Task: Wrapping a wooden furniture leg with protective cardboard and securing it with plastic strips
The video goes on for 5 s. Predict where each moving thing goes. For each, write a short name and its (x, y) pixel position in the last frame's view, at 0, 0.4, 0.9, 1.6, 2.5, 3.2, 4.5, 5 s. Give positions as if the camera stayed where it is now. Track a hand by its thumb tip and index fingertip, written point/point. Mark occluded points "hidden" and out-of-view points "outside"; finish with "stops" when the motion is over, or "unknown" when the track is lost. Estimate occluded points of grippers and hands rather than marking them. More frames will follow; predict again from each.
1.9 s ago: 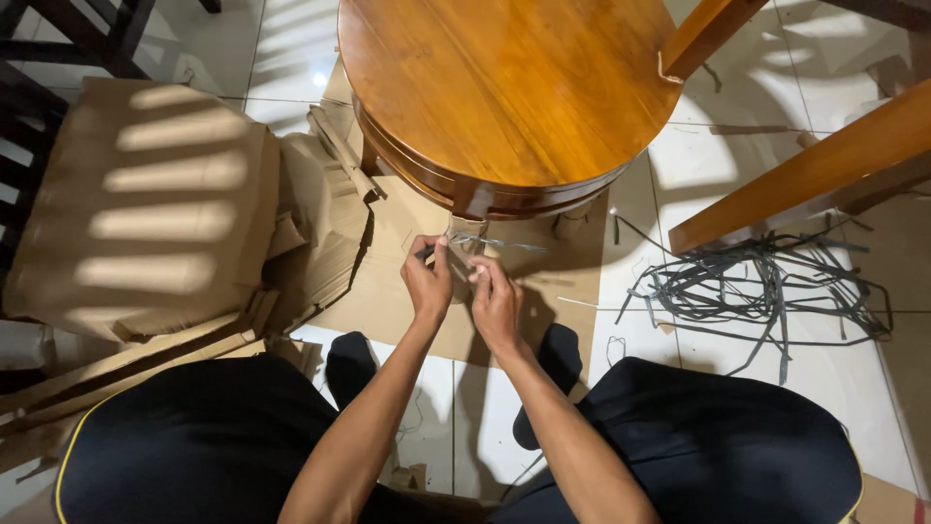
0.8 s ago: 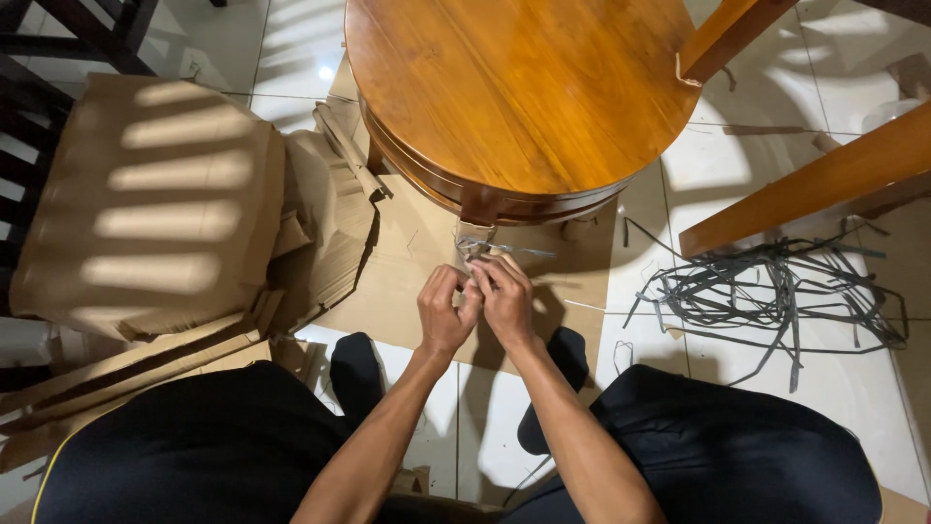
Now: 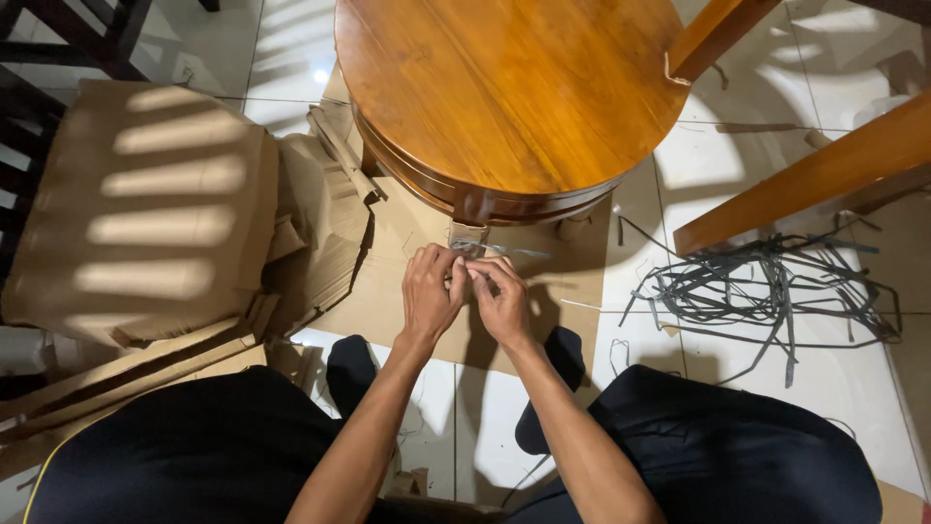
left hand: (459, 259)/(462, 261) (468, 257)/(459, 279) (471, 266)/(475, 265) (441, 258)/(440, 261) (470, 265)/(470, 265) stops
right hand: (472, 271)/(462, 265) (485, 276)/(473, 268) (487, 270)/(482, 265) (507, 260)/(503, 260) (488, 267)/(484, 263) (481, 273)/(478, 270) (482, 265)/(482, 259) (479, 271)/(471, 262)

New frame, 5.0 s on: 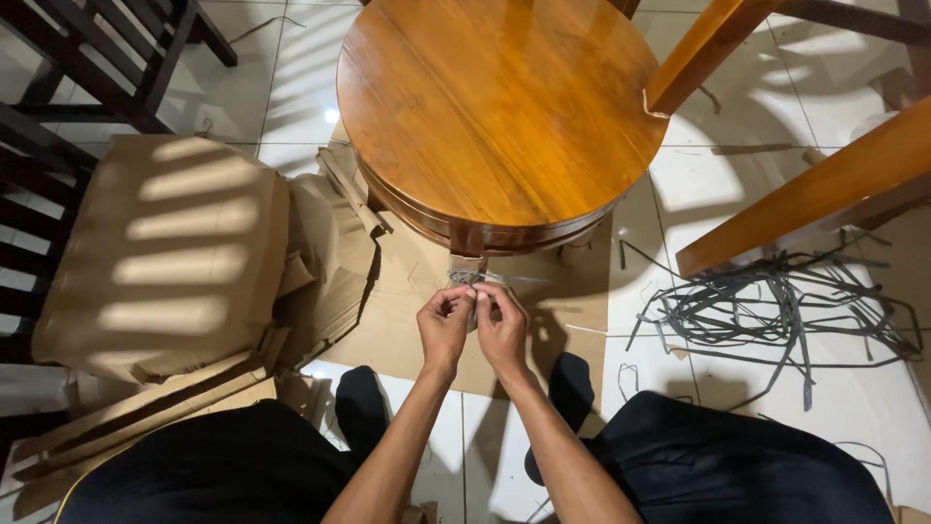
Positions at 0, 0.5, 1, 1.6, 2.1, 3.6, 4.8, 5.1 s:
grey plastic strip: (473, 288) (473, 289) (473, 287) (474, 286) (469, 248) stops
left hand: (474, 293)/(472, 288) (472, 292)/(470, 283) (472, 295)/(470, 289) (463, 293)/(453, 283) (478, 300)/(454, 266) (424, 266)/(406, 229) (610, 51)/(608, 40) (602, 53)/(602, 43)
right hand: (480, 296)/(472, 287) (479, 302)/(472, 289) (484, 291)/(475, 286) (542, 280)/(545, 274) (630, 207)/(590, 196) (650, 187)/(643, 185) (626, 36)/(631, 32) (626, 31)/(635, 26)

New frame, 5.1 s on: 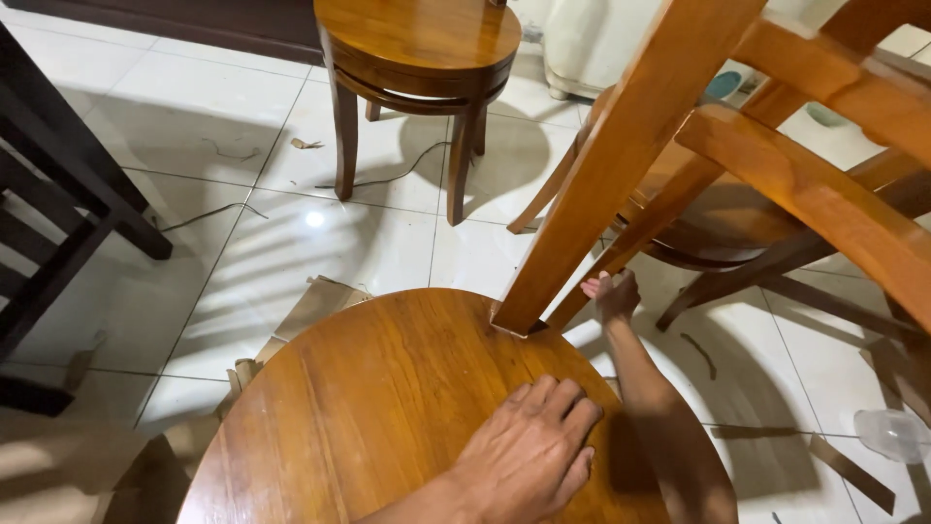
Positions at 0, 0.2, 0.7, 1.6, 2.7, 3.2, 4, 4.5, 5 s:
left hand: (585, 446)/(585, 417) (583, 447)/(582, 422) (589, 435)/(588, 403) outside outside outside outside outside outside
right hand: (606, 276)/(616, 268) (607, 283)/(615, 272) (581, 514)/(604, 498) unknown

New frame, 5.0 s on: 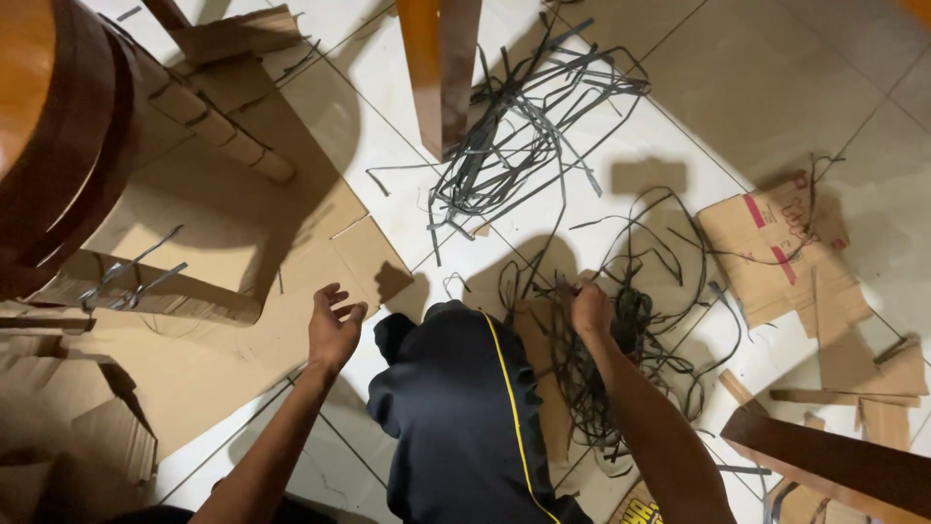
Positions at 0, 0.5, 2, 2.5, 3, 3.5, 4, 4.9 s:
dark grey plastic strip: (570, 287) (582, 236) (229, 279) (222, 296) (169, 342) (157, 369) (133, 385) (154, 365)
left hand: (363, 306)/(336, 289) (354, 313)/(339, 295) (146, 375)/(143, 363) (114, 344)/(122, 328) (119, 371)/(144, 370) (142, 380)/(160, 377) (158, 392)/(166, 384) (145, 365)/(161, 368)
right hand: (563, 286)/(572, 294) (575, 250)/(578, 251) (237, 276)/(237, 272) (242, 272)/(248, 271) (195, 329)/(197, 332) (178, 364)/(156, 364) (159, 369)/(144, 371) (171, 371)/(153, 374)

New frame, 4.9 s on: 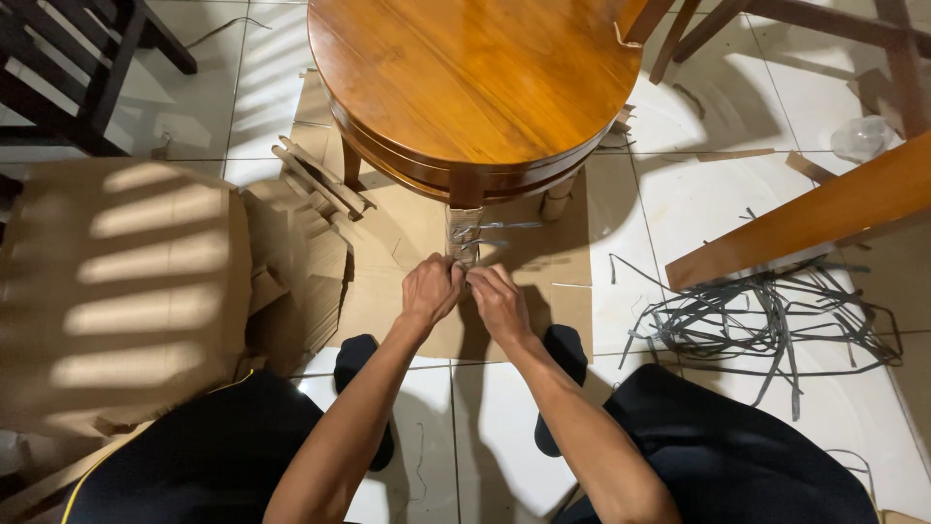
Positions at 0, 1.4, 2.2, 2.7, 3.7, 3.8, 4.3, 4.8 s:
dark grey plastic strip: (464, 272) (471, 255) (480, 248) (479, 248) (477, 256) stops
left hand: (459, 268)/(452, 275) (428, 271)/(423, 272) (465, 267)/(464, 269) (460, 270)/(462, 273) (467, 266)/(463, 266) stops
right hand: (475, 285)/(467, 279) (508, 253)/(502, 251) (506, 252)/(507, 244) (486, 261)/(490, 264) (476, 271)/(473, 267) (476, 269)/(475, 264) (472, 266)/(470, 260) (471, 277)/(464, 260)

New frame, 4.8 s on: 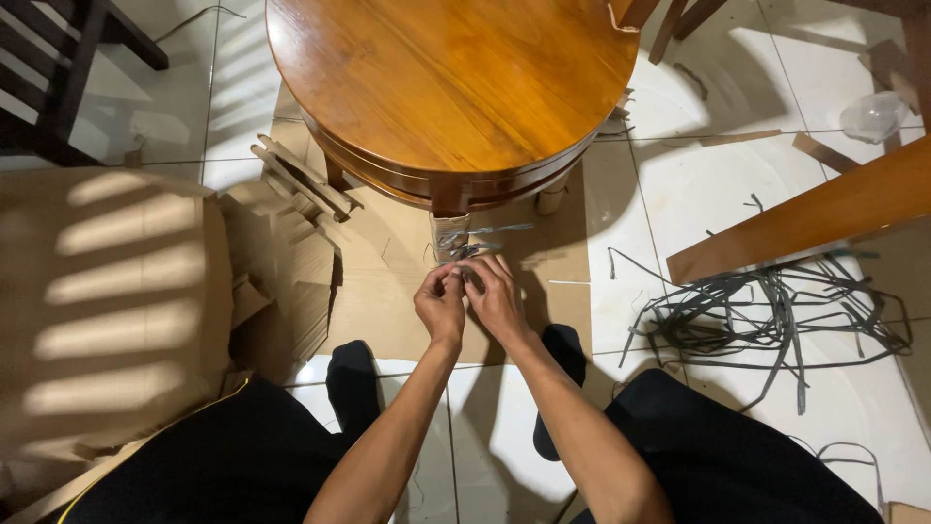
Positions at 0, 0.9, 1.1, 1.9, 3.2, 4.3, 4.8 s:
dark grey plastic strip: (464, 262) (472, 263) (470, 262) (469, 262) (469, 285) stops
left hand: (457, 271)/(455, 265) (462, 274)/(460, 273) (465, 271)/(465, 272) (452, 276)/(447, 275) (579, 318)/(578, 305) unknown
right hand: (466, 282)/(457, 265) (471, 271)/(466, 268) (473, 270)/(468, 267) (488, 262)/(480, 263) (696, 277)/(692, 275) (575, 261)/(582, 266) (583, 259)/(592, 265)

